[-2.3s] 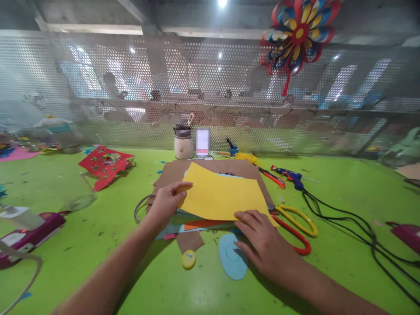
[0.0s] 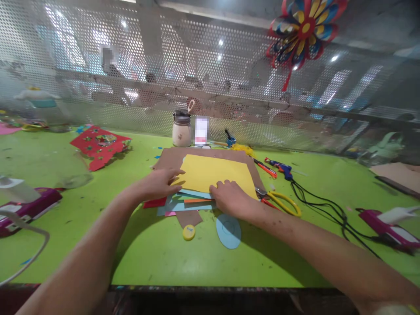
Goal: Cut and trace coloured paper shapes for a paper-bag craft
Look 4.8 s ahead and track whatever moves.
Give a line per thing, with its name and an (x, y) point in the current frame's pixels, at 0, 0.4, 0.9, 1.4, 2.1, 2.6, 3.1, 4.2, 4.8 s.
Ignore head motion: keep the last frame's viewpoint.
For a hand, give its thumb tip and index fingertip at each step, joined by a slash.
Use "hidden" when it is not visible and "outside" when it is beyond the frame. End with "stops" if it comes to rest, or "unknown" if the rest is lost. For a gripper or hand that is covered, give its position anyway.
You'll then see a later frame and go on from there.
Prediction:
yellow paper sheet: (217, 175) (217, 172) (218, 171) (218, 170) (216, 169) (217, 171) (217, 175) (218, 166) (219, 166)
stack of brown cardboard and coloured paper: (202, 175) (203, 172) (206, 173) (207, 173) (207, 173) (206, 174) (206, 176) (210, 164) (211, 162)
thin white tape roll: (151, 180) (151, 180) (151, 180) (151, 180) (151, 180) (151, 180) hidden hidden (160, 162)
right hand: (221, 197)/(217, 195) (219, 190)/(221, 193) (215, 189)/(221, 191) (219, 190)/(217, 184) (217, 194)/(214, 180) (213, 189)/(217, 191) (216, 205)/(210, 200) (221, 182)/(218, 183) (223, 181)/(220, 180)

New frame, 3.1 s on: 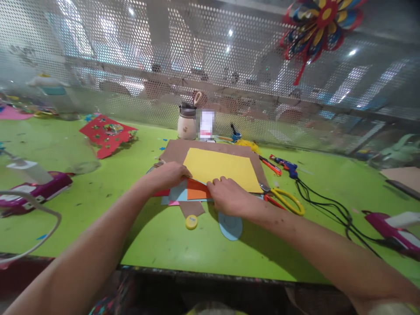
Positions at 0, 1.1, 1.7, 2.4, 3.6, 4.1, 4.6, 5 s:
yellow paper sheet: (221, 169) (222, 160) (224, 159) (222, 163) (222, 167) (222, 167) (225, 160) (221, 153)
stack of brown cardboard and coloured paper: (210, 169) (215, 157) (215, 155) (213, 158) (214, 167) (211, 164) stops
thin white tape roll: hidden hidden (165, 152) (142, 142) hidden (149, 160) stops
scissors with red and yellow handles: (278, 198) (278, 198) (278, 198) (278, 198) (278, 198) (277, 197) (301, 196) (307, 215)
left hand: (187, 177)/(193, 182) (178, 147)/(183, 141) (162, 151)/(166, 138) (145, 145)/(141, 143) (159, 150)/(154, 144) (210, 186)/(217, 178) (202, 169)/(211, 167) (201, 163)/(202, 161)
right hand: (218, 198)/(213, 192) (225, 176)/(221, 176) (227, 174)/(223, 174) (226, 180)/(221, 180) (225, 196)/(225, 190) (273, 201)/(270, 187) (299, 206)/(294, 189) (307, 232)/(299, 214)

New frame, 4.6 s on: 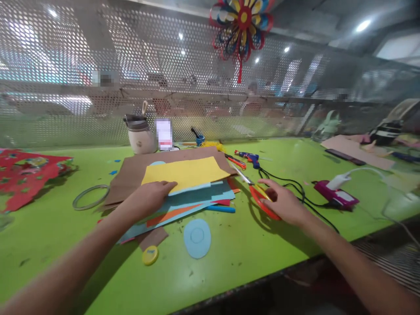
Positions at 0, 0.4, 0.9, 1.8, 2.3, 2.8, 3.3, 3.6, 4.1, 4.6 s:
yellow paper sheet: (184, 173) (177, 168) (171, 170) (179, 185) (179, 185) (179, 185) (176, 186) (177, 188) stops
scissors with red and yellow handles: (257, 192) (262, 213) (248, 200) stops
left hand: (161, 190)/(174, 183) (157, 184)/(161, 180) (162, 185)/(161, 187) (170, 211)/(174, 195) (171, 204)/(173, 190) (152, 192)/(153, 188) (139, 194)/(139, 191) (142, 191)/(138, 189) (142, 191)/(138, 188) (132, 182)/(136, 174)
right hand: (262, 200)/(256, 183) (273, 222)/(264, 207) (235, 193)/(235, 190) (247, 204)/(241, 198) (207, 250)/(204, 237) (197, 255)/(190, 227) (217, 190)/(216, 184) (219, 188)/(218, 181) (211, 207)/(210, 209) (215, 197)/(209, 197)

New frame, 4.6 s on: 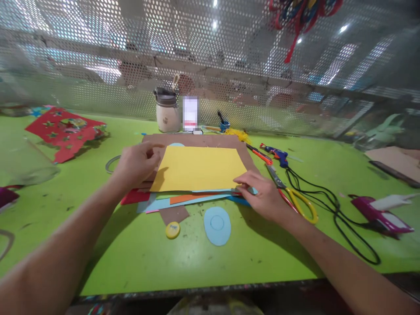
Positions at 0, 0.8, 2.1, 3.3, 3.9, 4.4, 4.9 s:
left hand: (159, 154)/(162, 147) (168, 158)/(168, 157) (171, 162)/(171, 162) (167, 229)/(182, 221) (168, 234)/(175, 226) unknown
right hand: (241, 187)/(234, 185) (232, 201)/(231, 207) (227, 212)/(219, 196) (226, 238)/(215, 210) (243, 191)/(238, 183) (252, 177)/(249, 174) (242, 188)/(233, 181)

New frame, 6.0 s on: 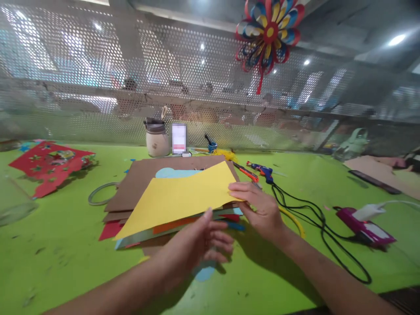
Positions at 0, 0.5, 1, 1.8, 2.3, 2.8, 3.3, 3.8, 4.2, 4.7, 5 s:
yellow paper sheet: (185, 197) (187, 187) (188, 186) (185, 181) (188, 182) (191, 183) (189, 186) (189, 186) (189, 186) (188, 185) (187, 183)
scissors with red and yellow handles: (283, 216) (283, 216) (271, 215) (262, 215) (252, 238) (240, 234) (229, 241) stops
left hand: (213, 214)/(230, 236) (188, 191)/(192, 181) (184, 191)/(188, 180) (174, 184)/(179, 174) (176, 186)/(177, 177) (176, 186)/(179, 176) (175, 189)/(177, 181) (173, 190)/(176, 179) (174, 191)/(178, 178) (175, 189)/(177, 177) (173, 187)/(175, 175)
right hand: (240, 201)/(229, 199) (260, 208)/(252, 200) (282, 225)/(271, 201) (270, 229)/(256, 209) (256, 250)/(256, 244) (239, 243)/(239, 234) (234, 253)/(231, 238) (234, 258)/(235, 246) stops

